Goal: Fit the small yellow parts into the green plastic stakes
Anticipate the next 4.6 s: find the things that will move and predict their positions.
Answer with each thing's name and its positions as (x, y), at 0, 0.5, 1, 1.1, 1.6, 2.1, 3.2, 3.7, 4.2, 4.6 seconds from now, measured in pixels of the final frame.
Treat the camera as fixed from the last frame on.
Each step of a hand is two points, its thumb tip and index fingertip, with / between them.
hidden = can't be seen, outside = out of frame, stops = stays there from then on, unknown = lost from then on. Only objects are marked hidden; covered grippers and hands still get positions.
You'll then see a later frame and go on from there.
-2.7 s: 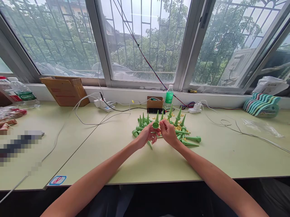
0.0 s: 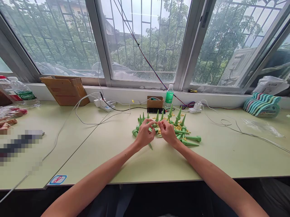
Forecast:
left hand: (155, 129)/(159, 124) (154, 121)/(153, 122) (158, 124)/(156, 123) (159, 126)/(156, 123) (159, 128)/(156, 123) (160, 126)/(154, 119) (159, 127)/(154, 117) (157, 123)/(155, 121) (156, 121)/(154, 124) (157, 121)/(155, 125)

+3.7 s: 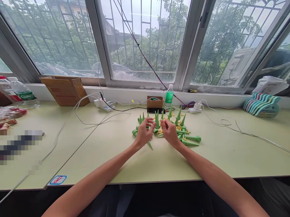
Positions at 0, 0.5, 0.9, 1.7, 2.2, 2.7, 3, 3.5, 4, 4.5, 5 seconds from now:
green plastic stake: (157, 122) (156, 126) (156, 127) (157, 129) (156, 128) (158, 123) stops
left hand: (157, 123)/(155, 121) (156, 121)/(154, 124) (157, 122)/(155, 125) (159, 127)/(156, 124) (158, 126)/(157, 124) (155, 121)/(154, 128) (153, 119)/(153, 133) (155, 121)/(158, 130) (160, 127)/(157, 129) (158, 126)/(158, 127) (156, 121)/(156, 132)

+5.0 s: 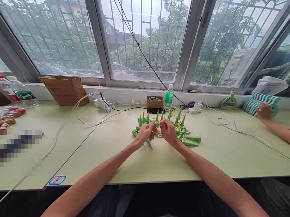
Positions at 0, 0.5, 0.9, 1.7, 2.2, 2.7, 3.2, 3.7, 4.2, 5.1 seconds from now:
left hand: (156, 121)/(156, 132) (156, 122)/(158, 130) (159, 126)/(156, 129) (159, 127)/(157, 122) (152, 119)/(155, 130) (156, 121)/(159, 129) (159, 127)/(160, 124) (154, 123)/(157, 119) (156, 125)/(154, 117) (157, 124)/(157, 131)

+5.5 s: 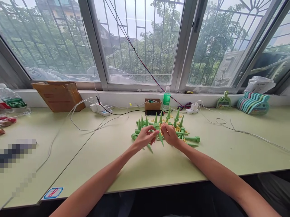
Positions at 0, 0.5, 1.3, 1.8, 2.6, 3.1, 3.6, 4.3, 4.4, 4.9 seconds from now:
green plastic stake: (159, 132) (158, 127) (157, 128) (157, 124) (158, 126) (159, 129) (158, 128) stops
left hand: (160, 131)/(156, 134) (159, 131)/(160, 128) (156, 125)/(157, 131) (158, 127)/(159, 127) (159, 129)/(158, 124) (159, 128)/(157, 134) (161, 132)/(158, 130) (155, 123)/(157, 131) (155, 124)/(157, 131) (158, 127)/(157, 129)

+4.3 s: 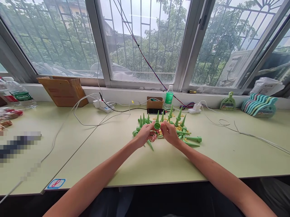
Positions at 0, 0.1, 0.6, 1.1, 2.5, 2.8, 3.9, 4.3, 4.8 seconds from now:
green plastic stake: (157, 126) (157, 126) (158, 125) (158, 123) (154, 129) (155, 129) (156, 125) (157, 133) (157, 134)
left hand: (157, 122)/(158, 130) (157, 122)/(158, 130) (159, 126)/(158, 128) (160, 130)/(159, 128) (159, 129)/(161, 128) (159, 129)/(161, 129) (159, 126)/(157, 126) (160, 135)/(157, 133) (159, 136)/(159, 135)
right hand: (162, 124)/(163, 131) (162, 124)/(163, 131) (162, 124)/(164, 130) (161, 123)/(164, 131) (154, 131)/(161, 135) (154, 131)/(161, 135) (158, 126)/(164, 133) (164, 120)/(165, 125) (165, 126)/(164, 128)

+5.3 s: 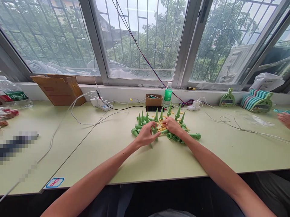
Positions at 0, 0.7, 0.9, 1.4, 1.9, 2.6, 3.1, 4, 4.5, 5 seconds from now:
green plastic stake: (155, 131) (155, 131) (155, 131) (155, 131) (155, 130) (148, 127) stops
small yellow valve part: hidden hidden hidden hidden (162, 120) (157, 121) (157, 121) (155, 122) stops
left hand: (160, 133)/(158, 129) (159, 135)/(157, 132) (159, 135)/(157, 132) (158, 136)/(158, 132) (158, 134)/(159, 132) (151, 120)/(150, 120) (151, 120)/(149, 120) (154, 122)/(152, 122) stops
right hand: (164, 124)/(163, 127) (163, 124)/(163, 126) (163, 124)/(163, 125) (163, 121)/(163, 123) (162, 120)/(162, 124) (158, 122)/(157, 124) (159, 121)/(157, 124) (156, 123)/(155, 125) (155, 126)/(153, 125) (154, 126)/(155, 127)

